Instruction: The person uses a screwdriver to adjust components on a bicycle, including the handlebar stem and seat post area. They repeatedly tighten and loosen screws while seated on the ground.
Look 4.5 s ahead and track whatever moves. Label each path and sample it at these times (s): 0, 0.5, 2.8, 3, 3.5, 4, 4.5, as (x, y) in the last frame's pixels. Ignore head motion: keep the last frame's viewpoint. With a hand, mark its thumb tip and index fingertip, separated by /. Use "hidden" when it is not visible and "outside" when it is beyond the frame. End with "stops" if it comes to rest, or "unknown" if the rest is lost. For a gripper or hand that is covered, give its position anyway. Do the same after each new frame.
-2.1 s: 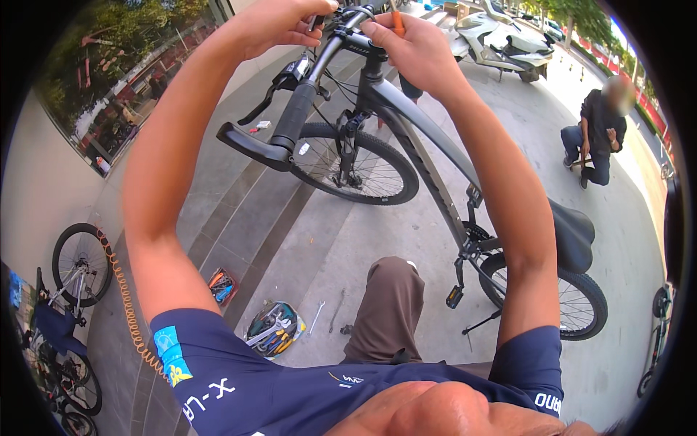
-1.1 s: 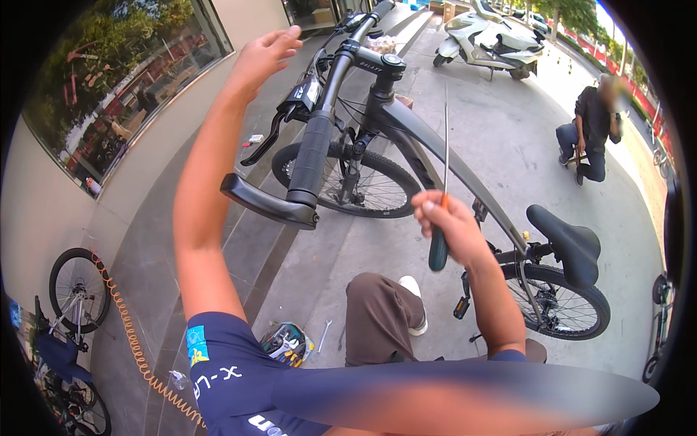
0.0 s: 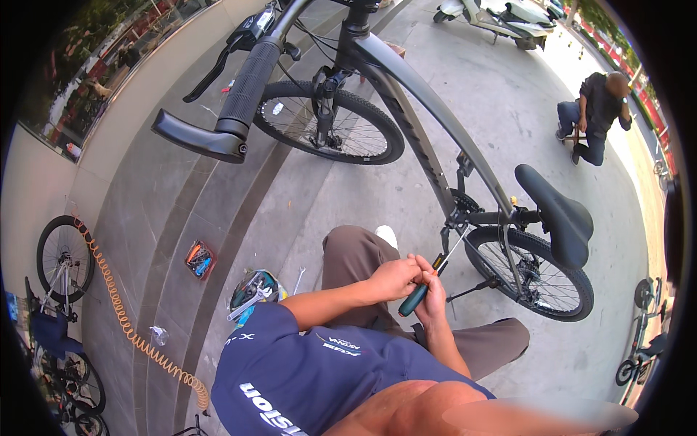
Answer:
green and orange screwdriver: (440, 265) (412, 274) (487, 24) outside outside outside outside
left hand: (415, 286)/(417, 279) (379, 210)/(390, 207) (367, 76)/(372, 71) (318, 24)/(326, 21) (309, 6)/(316, 5) stops
right hand: (423, 274)/(414, 258) (414, 284)/(408, 281) (423, 41)/(410, 43) outside outside outside outside

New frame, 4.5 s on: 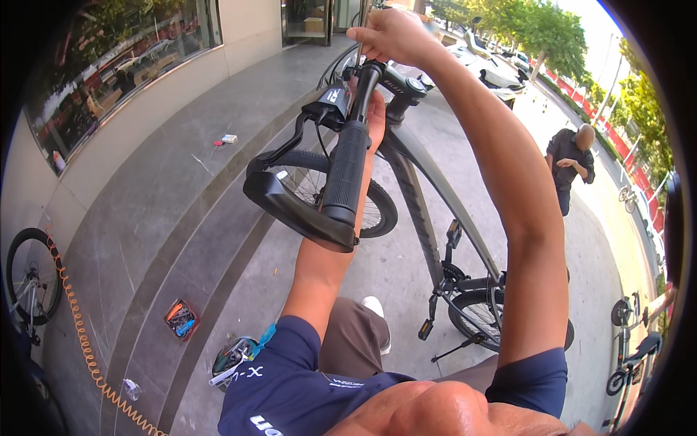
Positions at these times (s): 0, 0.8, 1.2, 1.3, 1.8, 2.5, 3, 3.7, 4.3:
green and orange screwdriver: (363, 15) (369, 30) (367, 26) (368, 26) (363, 23) (363, 15) (359, 20) stops
right hand: (356, 34)/(367, 36) outside outside outside outside outside outside outside outside

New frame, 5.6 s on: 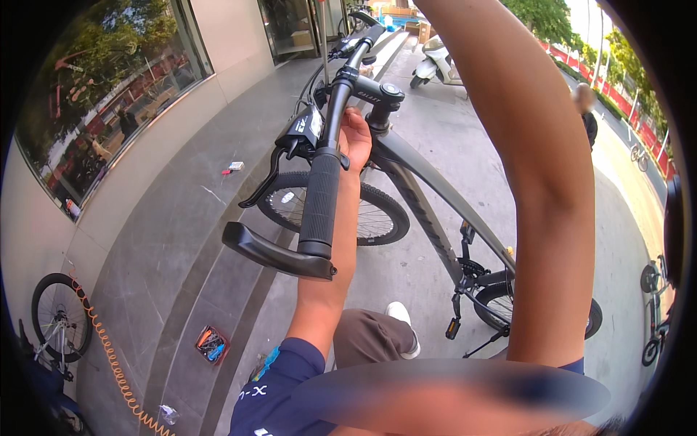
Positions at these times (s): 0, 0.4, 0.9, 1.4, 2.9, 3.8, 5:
green and orange screwdriver: (323, 31) (366, 20) (536, 304) (523, 339) (486, 338) (504, 341) (507, 343)
left hand: (335, 102)/(339, 100) (376, 146)/(387, 148) (466, 294)/(465, 296) (478, 338)/(475, 335) (486, 363)/(487, 353) (388, 330)/(383, 322) (340, 321)/(346, 322)

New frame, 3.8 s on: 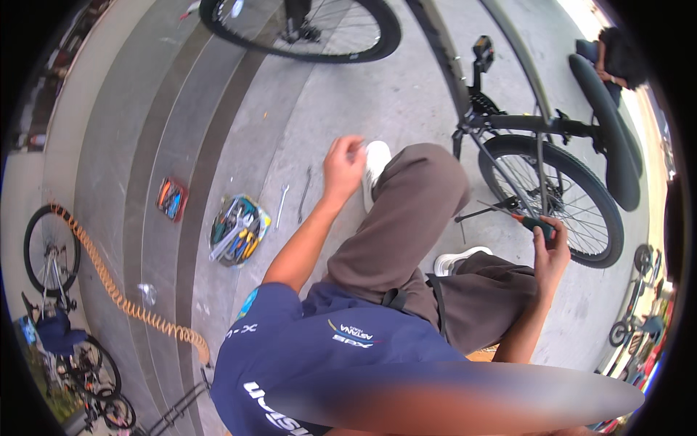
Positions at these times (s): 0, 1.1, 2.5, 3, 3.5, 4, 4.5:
green and orange screwdriver: (514, 216) (519, 221) (552, 195) (507, 197) (506, 199) (501, 199) (508, 209)
black bicycle bell: hidden (311, 159) (525, 179) (498, 99) (495, 104) (493, 98) (503, 105)
left hand: (362, 159)/(357, 147) (306, 147)/(314, 149) (526, 196)/(533, 164) (502, 109)/(497, 83) (496, 101)/(498, 87) (495, 103)/(491, 80) (503, 115)/(506, 87)
right hand: (539, 229)/(546, 219) (549, 240)/(550, 236) (526, 208)/(539, 201) (506, 219)/(504, 211) (507, 219)/(503, 213) (504, 219)/(497, 212) (518, 225)/(499, 226)

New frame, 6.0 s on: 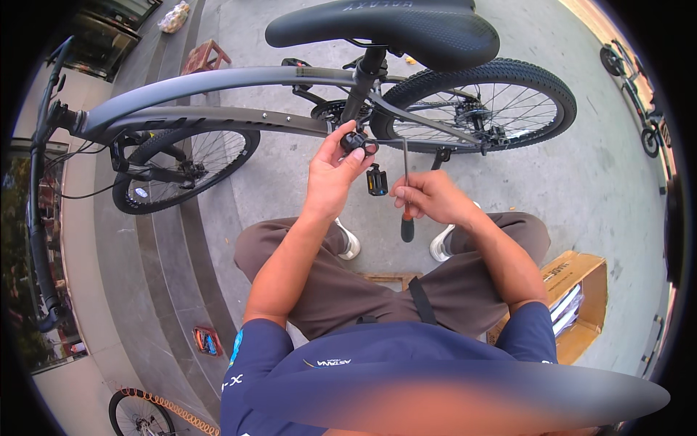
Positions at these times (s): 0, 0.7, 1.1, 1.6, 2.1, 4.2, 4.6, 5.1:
green and orange screwdriver: (406, 191) (406, 209) (409, 207) (410, 208) (409, 206) (407, 203) (406, 207) (409, 211)
right hand: (395, 191)/(393, 197) (392, 206)/(396, 214) (401, 201)/(401, 205) (399, 202)/(406, 204) (395, 203)/(401, 202) stops

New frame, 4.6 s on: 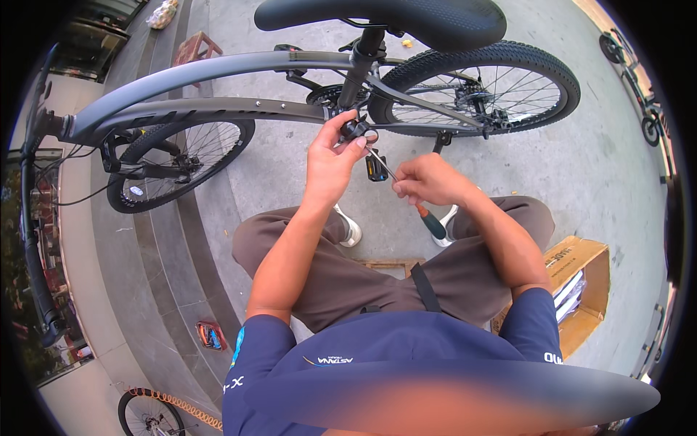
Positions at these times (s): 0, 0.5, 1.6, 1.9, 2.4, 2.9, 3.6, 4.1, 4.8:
green and orange screwdriver: (408, 193) (411, 197) (409, 199) (408, 196) (413, 175) (415, 175) (417, 175) (418, 172) (418, 178)
black bicycle bell: (354, 131) hidden (351, 128) (346, 127) (366, 133) (364, 134) (365, 135) (359, 132) (376, 142)
right hand: (391, 187)/(401, 187) (395, 186)/(401, 188) (393, 187)/(399, 187) (387, 181)/(395, 184) (382, 147)/(386, 153) (385, 148)/(387, 151) (385, 147)/(386, 149) (396, 141)/(396, 141) (388, 140)/(387, 152)

